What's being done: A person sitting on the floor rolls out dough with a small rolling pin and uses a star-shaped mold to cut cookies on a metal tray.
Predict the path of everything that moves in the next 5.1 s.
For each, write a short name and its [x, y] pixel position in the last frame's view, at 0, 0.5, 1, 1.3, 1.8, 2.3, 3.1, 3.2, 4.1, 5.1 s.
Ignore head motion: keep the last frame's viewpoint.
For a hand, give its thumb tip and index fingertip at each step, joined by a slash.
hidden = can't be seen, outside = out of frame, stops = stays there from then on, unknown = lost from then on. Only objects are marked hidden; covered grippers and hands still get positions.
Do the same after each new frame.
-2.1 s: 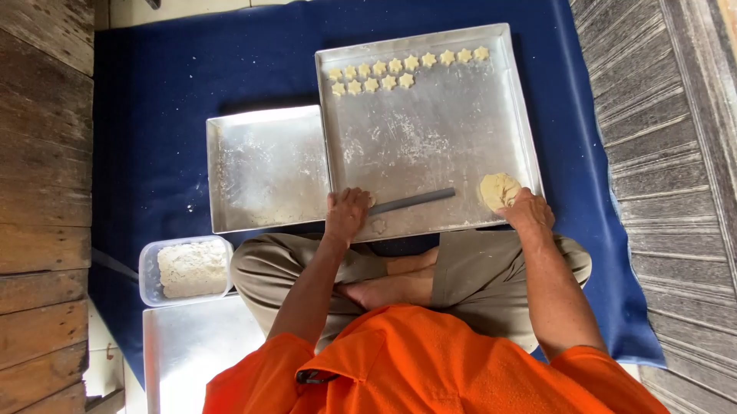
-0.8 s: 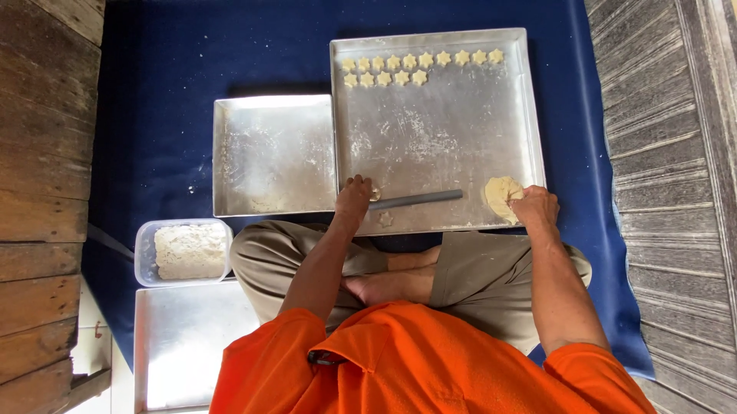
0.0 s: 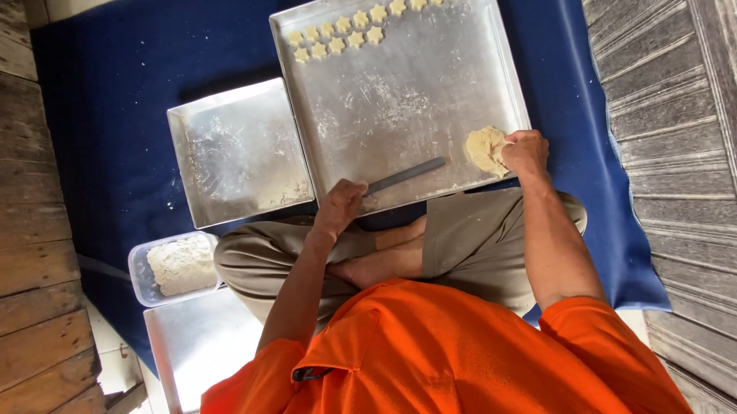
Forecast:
small dough piece: [362, 187] [362, 204] [362, 204] [362, 204] [361, 201] [371, 194] [360, 205] [360, 202] [353, 215] [345, 197]
small pinch of dough: hidden hidden hidden [461, 161] [420, 175] [388, 194] hidden hidden hidden hidden
left hand: [361, 193]/[362, 186] [481, 175]/[487, 143] [478, 150]/[472, 151] [469, 157]/[464, 164] [365, 203]/[357, 202] [370, 193]/[368, 188] [369, 190]/[367, 182] [367, 191]/[372, 185] [375, 191]/[378, 183] [358, 184]/[360, 175]
right hand: [510, 144]/[507, 137] [498, 145]/[495, 142] [493, 152]/[490, 149] [460, 160]/[458, 159] [422, 176]/[423, 168] [388, 193]/[390, 188] [375, 211]/[370, 182] [378, 196]/[377, 185] [380, 194]/[374, 186] [371, 178]/[365, 174]

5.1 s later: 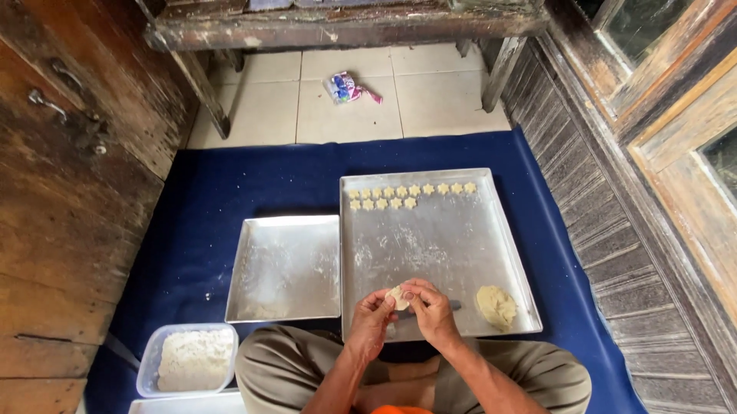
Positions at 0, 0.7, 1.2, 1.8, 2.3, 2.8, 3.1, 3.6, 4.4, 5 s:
small dough piece: [398, 298] [415, 283] [423, 293] [425, 288] [422, 278] [425, 287] [422, 279] [421, 282] [416, 276] [416, 264]
left hand: [392, 301]/[394, 294] [399, 294]/[403, 293] [408, 298]/[414, 293] [414, 289]/[422, 281] [415, 283]/[421, 277] [413, 283]/[420, 292] [413, 283]/[419, 283] [413, 287]/[417, 278] [412, 276]/[415, 273] [414, 279]/[411, 266]
right hand: [406, 297]/[402, 292] [416, 289]/[410, 279] [418, 306]/[425, 300] [421, 295]/[425, 267] [420, 282]/[418, 271] [430, 279]/[431, 275] [423, 285]/[421, 271] [429, 282]/[428, 277] [420, 280]/[419, 284] [418, 272]/[421, 262]

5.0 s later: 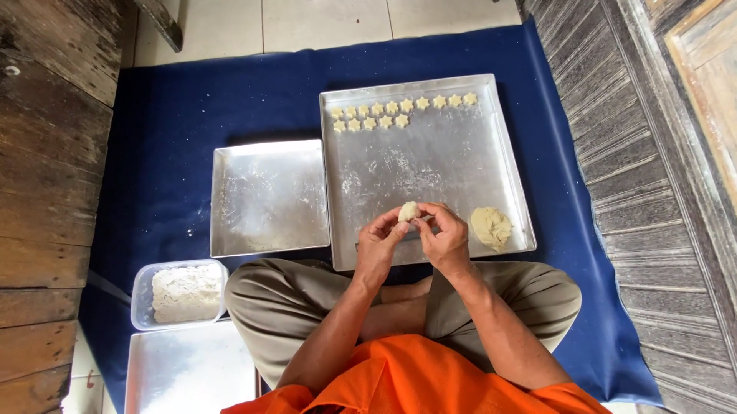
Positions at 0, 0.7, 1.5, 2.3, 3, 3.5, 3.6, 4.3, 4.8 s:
small dough piece: [409, 212] [410, 213] [414, 215] [407, 207] [403, 219] [400, 215] [401, 218] [396, 214] [404, 228]
left hand: [409, 224]/[406, 210] [405, 214]/[405, 209] [407, 212]/[400, 201] [398, 204]/[394, 199] [394, 211]/[403, 209] [388, 207]/[394, 202] [389, 209]/[399, 206] [397, 215]/[401, 211] [392, 218]/[401, 231]
right hand: [412, 217]/[416, 206] [420, 212]/[413, 211] [424, 207]/[421, 204] [418, 205]/[408, 199] [405, 221]/[404, 216] [400, 225]/[407, 206] [406, 223]/[409, 207] [400, 226]/[405, 206] [409, 230]/[401, 214]

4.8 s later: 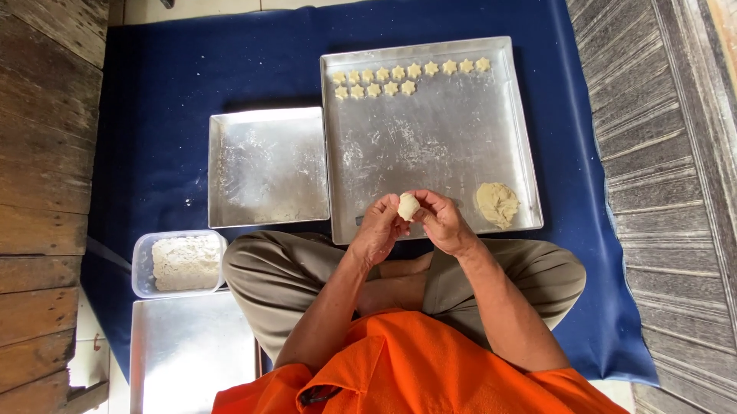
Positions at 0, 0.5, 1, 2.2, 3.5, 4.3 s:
left hand: [396, 195]/[405, 209] [398, 194]/[404, 192] [396, 192]/[404, 198] [403, 197]/[404, 190] [413, 220]/[419, 185] [372, 242]/[394, 166]
right hand: [412, 208]/[405, 191] [415, 193]/[415, 185] [408, 209]/[410, 196] [418, 201]/[420, 191] [427, 202]/[440, 170] [381, 253]/[383, 182]

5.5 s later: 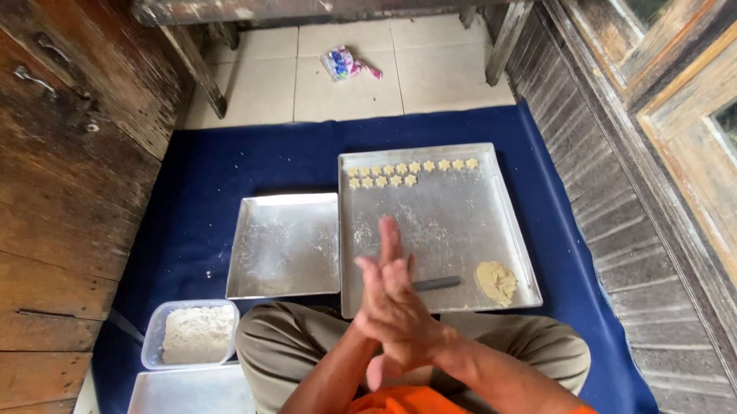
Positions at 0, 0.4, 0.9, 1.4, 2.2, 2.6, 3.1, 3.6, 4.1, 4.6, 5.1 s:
gray rolling pin: [419, 285] [419, 285] [419, 285] [419, 285] [413, 277] [419, 253] [417, 263] [411, 267] stops
small dough piece: hidden hidden hidden hidden [378, 276] [389, 276] [403, 276] stops
left hand: [362, 271]/[385, 226] [389, 266]/[379, 226] [335, 281]/[364, 241] [349, 263]/[370, 229] [383, 275]/[381, 260] [402, 279]/[399, 263] [387, 302]/[385, 298] [395, 287]/[389, 264] [404, 277]/[392, 256] [409, 276]/[398, 245] [406, 283]/[398, 254]
right hand: [378, 362]/[348, 276] [365, 336]/[362, 267] [377, 295]/[383, 237] [369, 322]/[365, 265] [426, 283]/[425, 274] [435, 273]/[438, 263] [429, 274]/[427, 262] [424, 274]/[419, 263] [422, 270]/[414, 258] [418, 255]/[417, 243] [417, 260]/[419, 244]

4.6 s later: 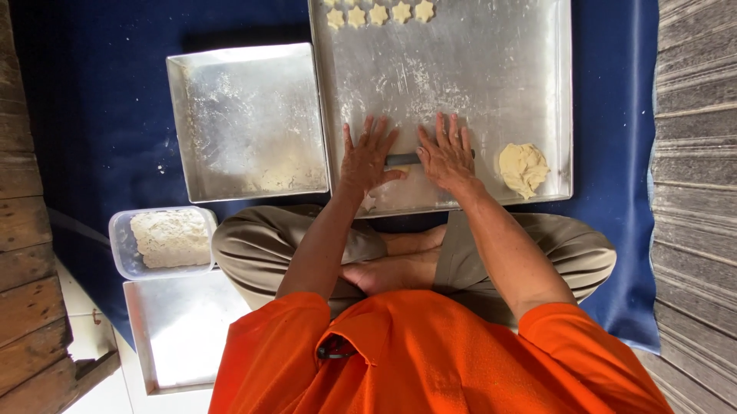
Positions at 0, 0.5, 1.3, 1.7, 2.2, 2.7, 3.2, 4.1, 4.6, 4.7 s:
gray rolling pin: [409, 159] [407, 165] [409, 179] [406, 179] [406, 155] [404, 138] [407, 163] [409, 196] [407, 158] [406, 155]
left hand: [407, 175]/[395, 130] [404, 184]/[394, 142] [398, 204]/[388, 159] [400, 193]/[387, 151] [401, 181]/[394, 124] [389, 128]/[383, 102] [388, 157]/[383, 132] [376, 201]/[379, 178] [383, 155]/[376, 136] [382, 154]/[377, 134]
right hand: [421, 147]/[421, 127] [420, 153]/[424, 128] [418, 182]/[425, 153] [418, 174]/[423, 150] [419, 132]/[425, 108] [416, 109]/[424, 85] [416, 151]/[424, 127] [432, 192]/[433, 170] [429, 160]/[426, 144] [425, 151]/[426, 133]

